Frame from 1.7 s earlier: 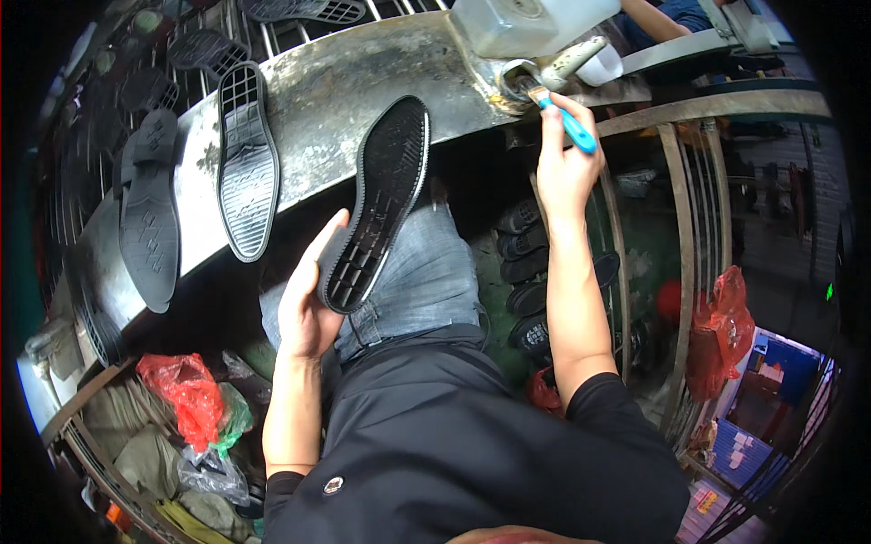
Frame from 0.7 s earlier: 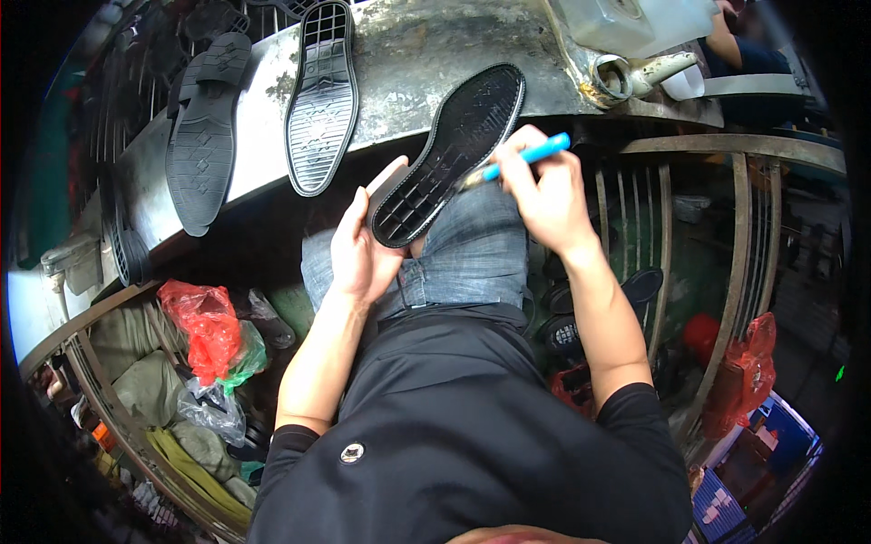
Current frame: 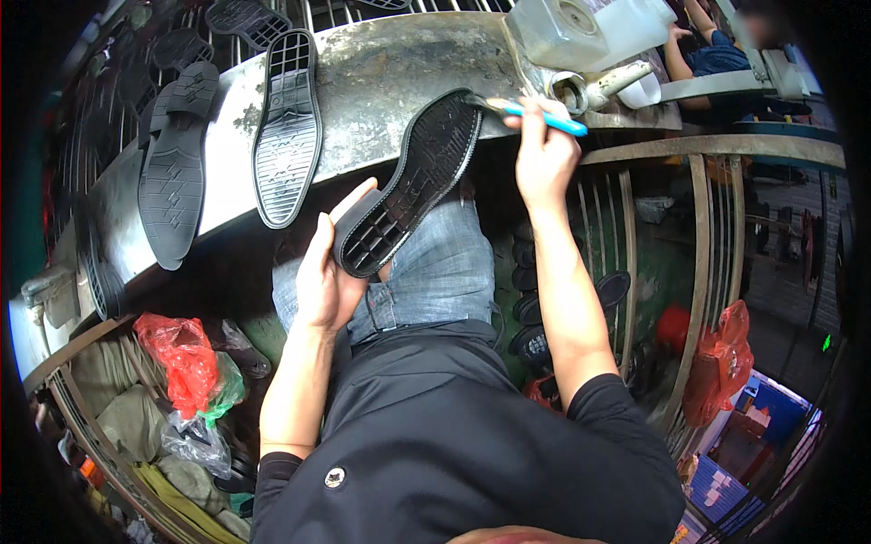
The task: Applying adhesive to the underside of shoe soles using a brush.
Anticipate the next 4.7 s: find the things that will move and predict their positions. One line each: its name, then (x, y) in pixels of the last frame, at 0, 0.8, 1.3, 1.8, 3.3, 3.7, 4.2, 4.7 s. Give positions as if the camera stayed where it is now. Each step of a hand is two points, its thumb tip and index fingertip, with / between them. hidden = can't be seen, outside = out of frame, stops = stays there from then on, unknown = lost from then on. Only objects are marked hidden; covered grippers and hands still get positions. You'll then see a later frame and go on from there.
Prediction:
blue-handled brush: (528, 114) (427, 264) (470, 84) (452, 88) (596, 129) (501, 155) (516, 130) (586, 131)
black shoe sole: (412, 181) (384, 187) (390, 6) outside stops
black shoe sole: (174, 173) (174, 173) (174, 173) (174, 173) (394, 197) (408, 193) (411, 191) (413, 184)
left hand: (318, 208)/(370, 184) (312, 204)/(360, 175) (367, 31)/(370, 16) outside (326, 222)/(368, 200) (336, 220)/(377, 207) (337, 224)/(378, 203) (338, 217)/(380, 190)
right hand: (523, 105)/(521, 108) (404, 272)/(401, 251) (452, 80)/(465, 65) (432, 84)/(448, 66) (594, 125)/(593, 117) (512, 146)/(500, 139) (499, 129)/(500, 123) (579, 125)/(583, 121)

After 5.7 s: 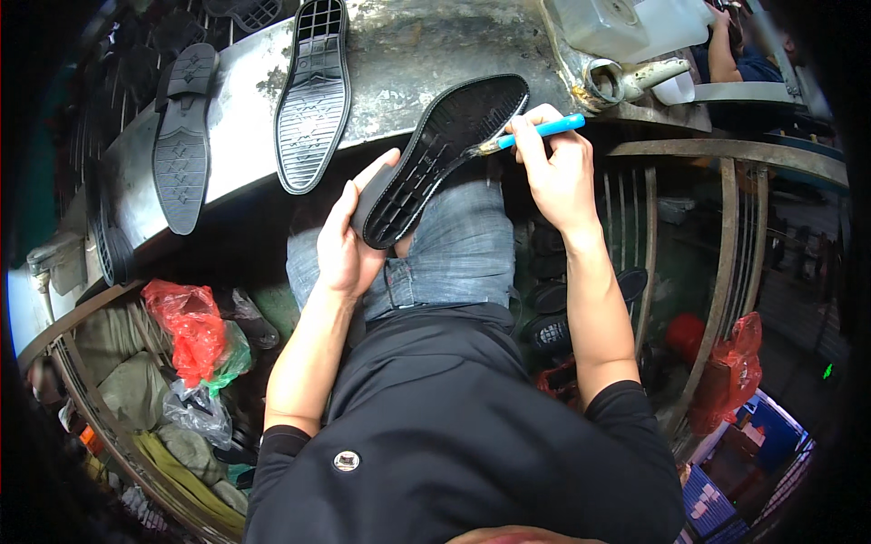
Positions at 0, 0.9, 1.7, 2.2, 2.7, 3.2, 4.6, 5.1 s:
blue-handled brush: (531, 133) (471, 166) (553, 102) (522, 66) (484, 69) (498, 68) (628, 125) (491, 114)
black shoe sole: (435, 158) (428, 154) (435, 160) (420, 42) outside stops
black shoe sole: (182, 143) (182, 143) (182, 143) (182, 143) (182, 143) (182, 143) (412, 169) (415, 168)
left hand: (345, 176)/(391, 153) (329, 177)/(385, 150) (339, 173)/(394, 152) (370, 62)/(381, 28) outside (254, 97)/(235, 59) (355, 192)/(409, 177) (346, 200)/(399, 181)
right hand: (514, 124)/(519, 132) (462, 160)/(461, 144) (542, 87)/(545, 96) (496, 63)/(508, 50) (458, 63)/(480, 45) (474, 60)/(491, 45) (622, 118)/(623, 112) (479, 113)/(476, 106)

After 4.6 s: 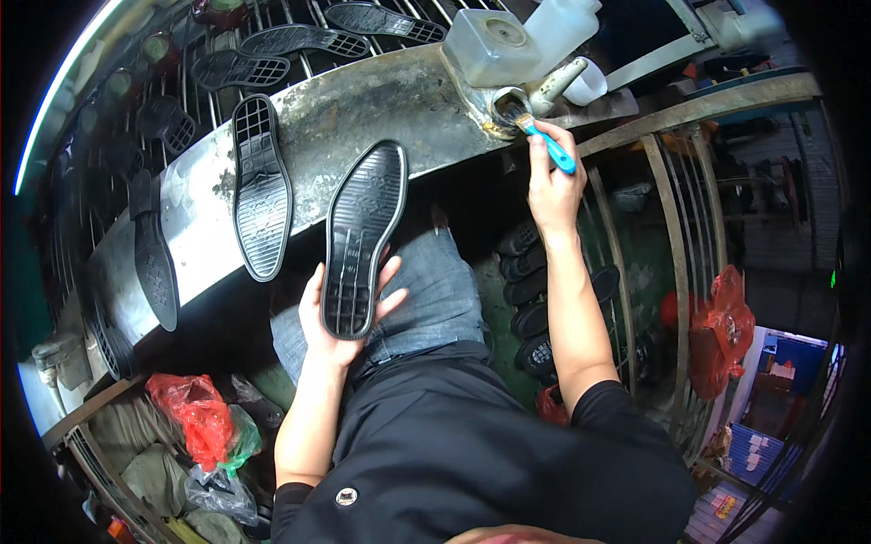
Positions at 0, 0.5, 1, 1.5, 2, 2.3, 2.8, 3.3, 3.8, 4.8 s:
blue-handled brush: (544, 141) (415, 172) (534, 155) (416, 210) (417, 232) (458, 163) (488, 145) (382, 284) (434, 145) (391, 132)
black shoe sole: (361, 238) (363, 236) (372, 238) (376, 226) (377, 225) (375, 228) (377, 228) (372, 223) (351, 203) outside
left hand: (316, 268)/(360, 246) (310, 277)/(352, 250) (319, 285)/(349, 248) (304, 270)/(342, 246) (303, 266)/(339, 235) (299, 264)/(339, 233) (298, 266)/(337, 235) (299, 265)/(340, 238) (274, 240)/(320, 203) outside
right hand: (536, 138)/(537, 130) (403, 175)/(401, 169) (512, 151)/(515, 146) (403, 214)/(403, 198) (398, 239)/(404, 239) (440, 160)/(450, 165) (486, 136)/(481, 140) (361, 291)/(360, 274) (408, 152)/(409, 153) (367, 141)/(381, 115)

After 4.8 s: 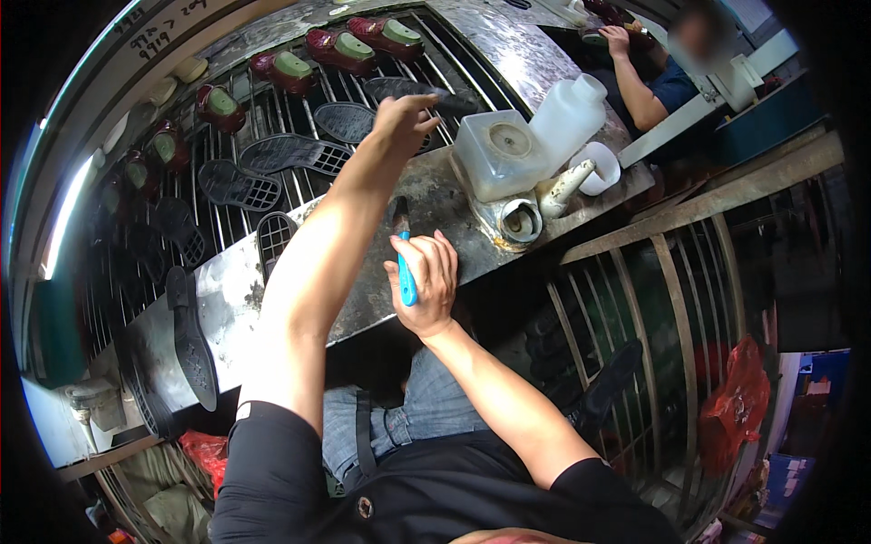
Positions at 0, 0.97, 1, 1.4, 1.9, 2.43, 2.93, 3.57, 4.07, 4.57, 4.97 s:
blue-handled brush: (406, 256) (415, 243) (415, 245) (412, 247) (415, 264) (773, 411) (762, 378) (776, 262) (770, 261) (765, 259) (760, 257)
black shoe sole: (422, 95) (401, 111) stops
black shoe sole: (192, 340) (189, 343) (187, 349) (228, 347) (235, 313) stops
red plastic bag of soles: (732, 405) (732, 405) (732, 405) (732, 405) (732, 405) (735, 393) (739, 342) (722, 291) (731, 270) (724, 263) (724, 284)
left hand: (429, 95)/(415, 93) (170, 364)/(190, 336) (170, 368)/(187, 335) (188, 401)/(199, 356) (269, 342)/(242, 309) (295, 326)/(272, 287) (302, 331)/(274, 293) (308, 334)/(278, 293) (325, 330)/(288, 290) stops
right hand: (384, 264)/(395, 239) (399, 245)/(407, 224) (398, 246)/(406, 224) (394, 248)/(403, 225) (401, 264)/(403, 247) (773, 396)/(782, 392) (751, 363)/(757, 352) (764, 249)/(775, 240) (740, 256)/(739, 250) (743, 222)/(749, 218) (753, 246)/(756, 244)

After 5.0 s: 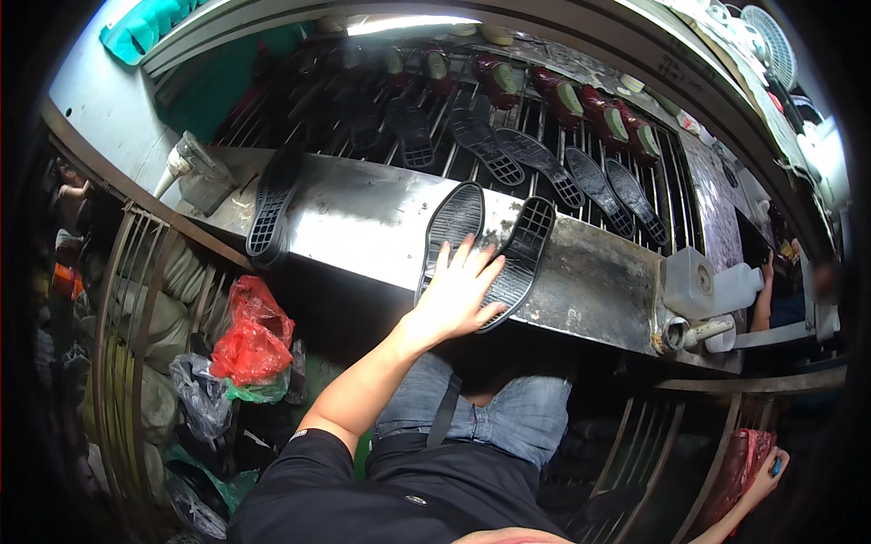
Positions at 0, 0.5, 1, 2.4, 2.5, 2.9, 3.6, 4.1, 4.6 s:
blue-handled brush: (777, 465) (743, 494) outside (730, 511) (725, 536) outside (721, 534) (758, 477) (756, 502)
red plastic bag of soles: (740, 476) (749, 469) (739, 494) (742, 510) (741, 511) (747, 506) (743, 500) (745, 480) (719, 483)
left hand: (502, 307)/(502, 257) (497, 306)/(496, 256) (472, 287)/(481, 246) (645, 438)/(687, 424) (678, 465)/(722, 459) (716, 495)/(729, 498) (678, 486)/(685, 482) (612, 425)/(639, 413) (509, 299)/(516, 262)
right hand: (778, 453)/(780, 454) (745, 476)/(750, 478) outside (727, 500)/(731, 503) (726, 516)/(734, 515) (709, 535)/(716, 535) (725, 513)/(735, 517) (759, 456)/(770, 471) (757, 486)/(765, 494)

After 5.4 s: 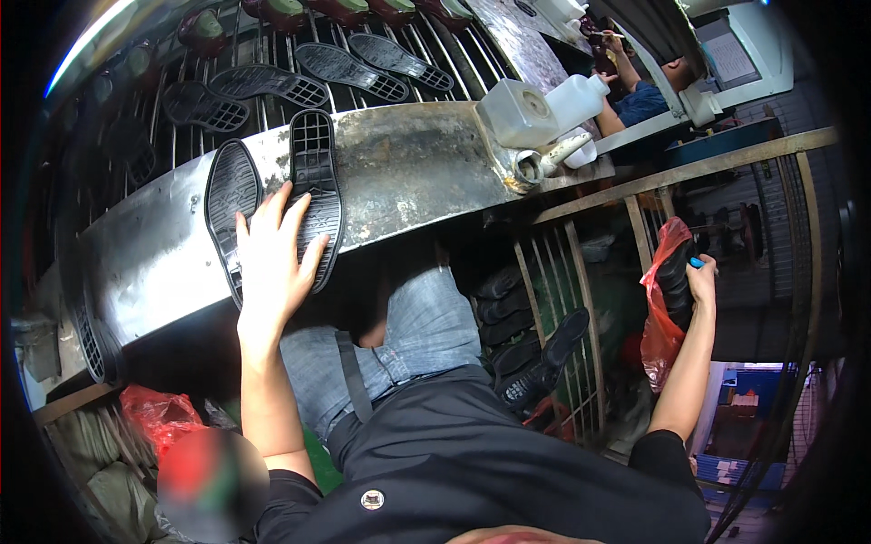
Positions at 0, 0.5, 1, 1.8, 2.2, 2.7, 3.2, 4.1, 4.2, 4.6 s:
blue-handled brush: (695, 261) (734, 275) (719, 333) (300, 225) (340, 200) (336, 162) (316, 165) (505, 238) (530, 223) (549, 197)
stack of black shoe soles: (679, 279) (700, 287) (679, 300) (265, 204) (263, 215) (261, 220) (258, 214) (263, 223) stops
black shoe sole: hidden hidden hidden (291, 175) (296, 191) (304, 186) (307, 182) (387, 256) (378, 264) (408, 261)
right hand: (686, 260)/(703, 251) (715, 262)/(723, 256) (704, 326)/(712, 298) (274, 254)/(290, 181) (299, 218)/(315, 172) (301, 182)/(319, 143) (286, 200)/(307, 148) (499, 233)/(489, 211) (520, 211)/(519, 197) (541, 191)/(544, 183)

